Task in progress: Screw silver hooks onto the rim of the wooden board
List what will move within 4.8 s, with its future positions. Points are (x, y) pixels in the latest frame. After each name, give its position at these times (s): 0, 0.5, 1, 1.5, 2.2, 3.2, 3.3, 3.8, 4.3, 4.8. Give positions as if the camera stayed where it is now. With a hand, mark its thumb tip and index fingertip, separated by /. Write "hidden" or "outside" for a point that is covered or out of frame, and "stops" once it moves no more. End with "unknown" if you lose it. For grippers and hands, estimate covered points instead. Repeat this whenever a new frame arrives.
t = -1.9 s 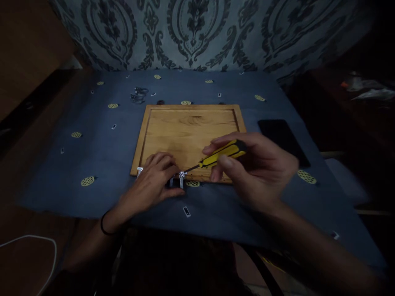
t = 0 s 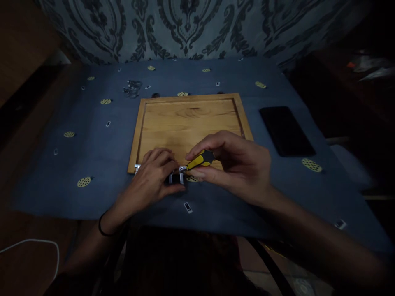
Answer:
yellow and black screwdriver: (199, 160) (204, 151) (200, 153) (201, 159) (220, 152) (205, 154) (205, 154) (198, 163) (214, 150) (203, 153)
right hand: (184, 172)/(190, 157) (198, 155)/(192, 142) (194, 158)/(188, 146) (188, 169)/(195, 157) (203, 154)/(208, 146) (188, 162)/(195, 154) (187, 163)/(194, 154) (188, 172)/(189, 164) (203, 154)/(218, 155) (192, 161)/(209, 157)

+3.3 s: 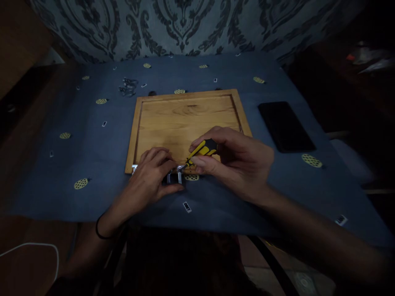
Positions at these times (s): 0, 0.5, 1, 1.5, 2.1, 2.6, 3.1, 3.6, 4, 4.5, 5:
yellow and black screwdriver: (201, 152) (195, 162) (211, 148) (200, 152) (203, 152) (198, 153) (195, 158) (200, 157) (196, 157) (208, 150) (202, 153)
right hand: (183, 162)/(191, 153) (185, 171)/(185, 163) (200, 152)/(215, 153) (188, 160)/(206, 155) (189, 160)/(207, 155) (186, 160)/(205, 158) (185, 165)/(181, 151) (183, 165)/(195, 154) (185, 167)/(184, 155) (202, 150)/(206, 143) (193, 157)/(199, 148)

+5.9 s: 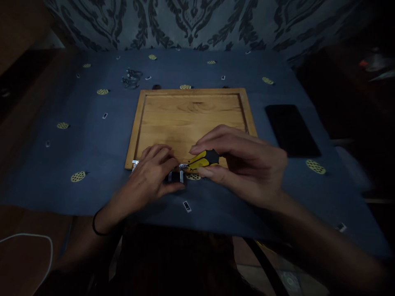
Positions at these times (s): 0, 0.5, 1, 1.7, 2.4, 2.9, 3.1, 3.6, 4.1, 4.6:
yellow and black screwdriver: (202, 160) (207, 157) (215, 153) (207, 156) (204, 157) (220, 148) (215, 149) (209, 151) (201, 153) (203, 159)
right hand: (192, 170)/(192, 158) (188, 171)/(213, 163) (197, 158)/(220, 154) (189, 168)/(197, 153) (183, 171)/(203, 162) (196, 158)/(231, 157) (193, 160)/(219, 157) (188, 163)/(207, 158) (190, 166)/(184, 153) (183, 172)/(200, 164)

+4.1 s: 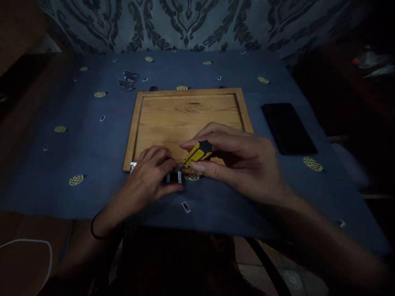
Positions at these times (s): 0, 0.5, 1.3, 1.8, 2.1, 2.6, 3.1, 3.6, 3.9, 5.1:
yellow and black screwdriver: (197, 154) (199, 159) (208, 147) (203, 149) (199, 154) (198, 154) (199, 156) (201, 159) (199, 158) (208, 152)
right hand: (186, 167)/(180, 154) (180, 173)/(196, 164) (187, 155)/(206, 153) (181, 160)/(200, 156) (181, 168)/(193, 159) (182, 168)/(185, 158) (178, 170)/(195, 162) (185, 173)/(181, 164) (186, 172)/(187, 165) (186, 159)/(202, 163)

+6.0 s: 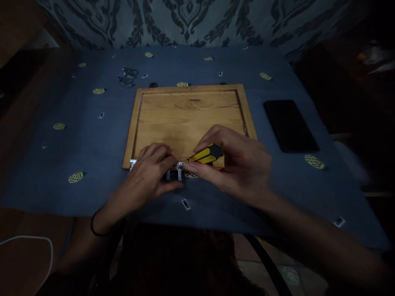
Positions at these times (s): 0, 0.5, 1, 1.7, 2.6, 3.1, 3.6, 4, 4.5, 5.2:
yellow and black screwdriver: (204, 155) (213, 150) (208, 151) (205, 152) (205, 151) (215, 145) (210, 148) (211, 147) (208, 150) (201, 152)
right hand: (179, 164)/(203, 164) (186, 158)/(208, 160) (184, 156)/(204, 160) (177, 163)/(191, 154) (183, 162)/(200, 158) (197, 147)/(211, 153) (190, 155)/(202, 154) (194, 151)/(203, 152) (188, 160)/(197, 157) (184, 167)/(187, 158)

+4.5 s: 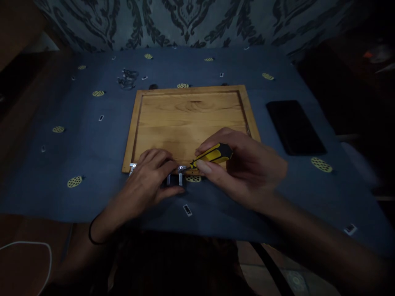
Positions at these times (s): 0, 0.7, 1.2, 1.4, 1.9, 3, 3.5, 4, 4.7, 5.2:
yellow and black screwdriver: (210, 156) (203, 158) (203, 159) (202, 158) (224, 146) (209, 150) (203, 153) (206, 153) (215, 155) (212, 152)
right hand: (189, 166)/(198, 163) (185, 174)/(187, 163) (181, 169)/(193, 164) (181, 170)/(194, 166) (200, 147)/(217, 154) (189, 155)/(201, 159) (184, 163)/(191, 158) (185, 161)/(201, 158) (194, 161)/(209, 157) (189, 163)/(211, 154)

